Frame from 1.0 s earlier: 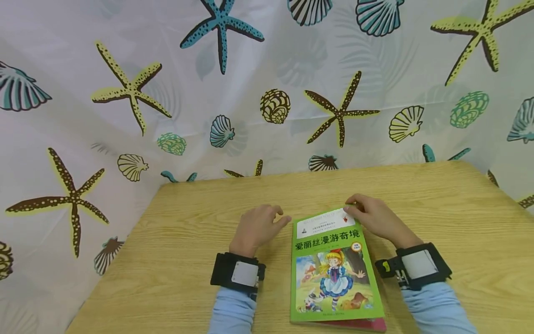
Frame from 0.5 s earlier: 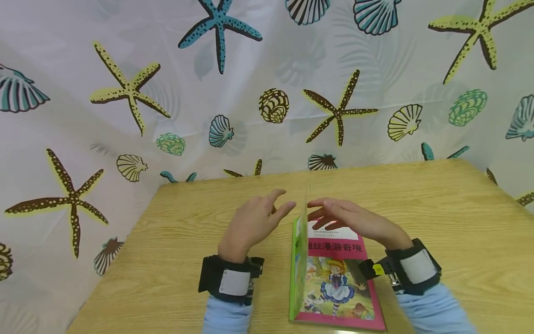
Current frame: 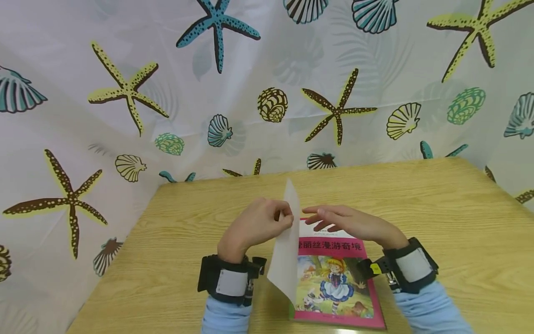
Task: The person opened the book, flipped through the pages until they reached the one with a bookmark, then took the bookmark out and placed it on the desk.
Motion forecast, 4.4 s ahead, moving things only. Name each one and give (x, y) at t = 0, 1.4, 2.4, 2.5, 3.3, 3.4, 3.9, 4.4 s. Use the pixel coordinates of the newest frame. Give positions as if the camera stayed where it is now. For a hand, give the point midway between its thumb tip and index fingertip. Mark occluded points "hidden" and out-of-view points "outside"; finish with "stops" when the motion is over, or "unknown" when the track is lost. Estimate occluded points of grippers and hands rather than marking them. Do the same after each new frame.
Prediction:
illustrated children's book with green cover: (325, 269) (320, 243) stops
left hand: (293, 218) (287, 219) (286, 235) (286, 235) unknown
right hand: (309, 210) (350, 219) (354, 217) (353, 217) (355, 217) (355, 218) (359, 211) (358, 219)

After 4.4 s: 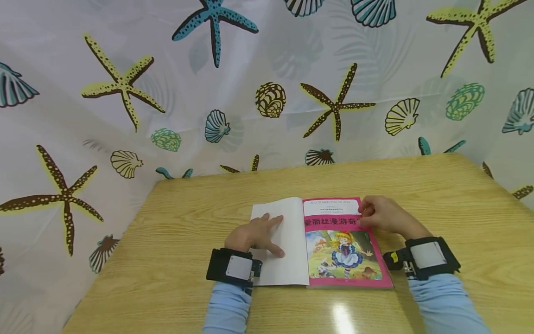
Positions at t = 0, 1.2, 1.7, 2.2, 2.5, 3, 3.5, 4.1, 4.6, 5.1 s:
right hand: (356, 216) (360, 212) (351, 206) (307, 237) (305, 246) (304, 241) (305, 242) (305, 242) (306, 242) (323, 233)

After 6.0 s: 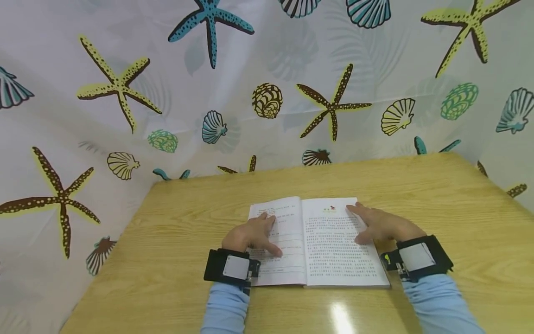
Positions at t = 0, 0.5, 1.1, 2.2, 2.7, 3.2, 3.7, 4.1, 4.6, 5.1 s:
right hand: (349, 222) (347, 216) (360, 210) (303, 249) (302, 249) (303, 248) (303, 247) (320, 237) (351, 220) (354, 219)

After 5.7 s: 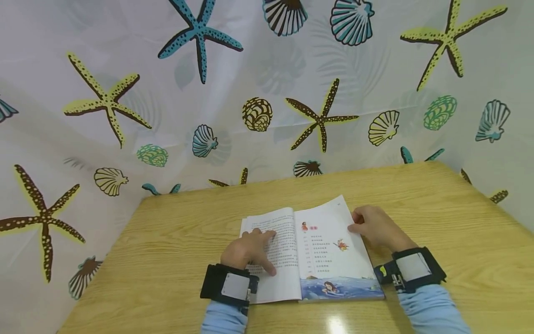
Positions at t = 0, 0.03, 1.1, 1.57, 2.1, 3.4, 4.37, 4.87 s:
right hand: (347, 224) (347, 225) (309, 223) (293, 259) (294, 259) (315, 244) (343, 228) (349, 226)

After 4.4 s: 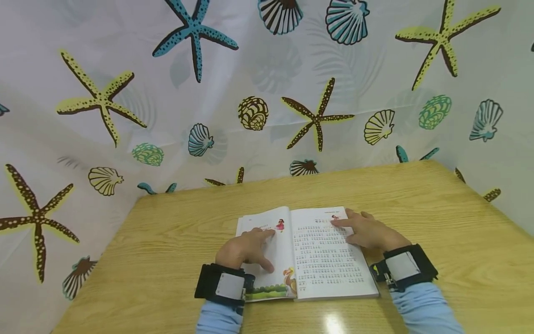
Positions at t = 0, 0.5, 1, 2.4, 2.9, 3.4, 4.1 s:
left hand: (276, 247) (277, 247) (276, 247) (276, 246) (264, 245) (258, 227) (272, 240)
right hand: (338, 227) (345, 225) (341, 224) (313, 223) (291, 257) stops

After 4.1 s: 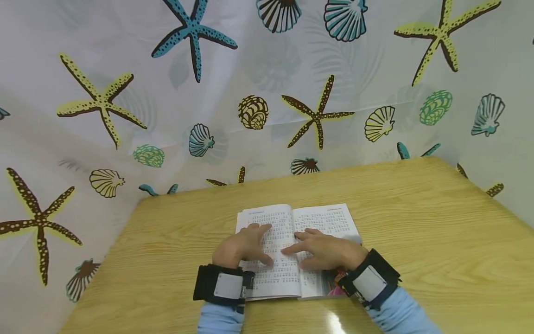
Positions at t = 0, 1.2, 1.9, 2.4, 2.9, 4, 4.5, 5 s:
right hand: (292, 256) (343, 226) (345, 227) (346, 225) (347, 216) (299, 227) (290, 254) unknown

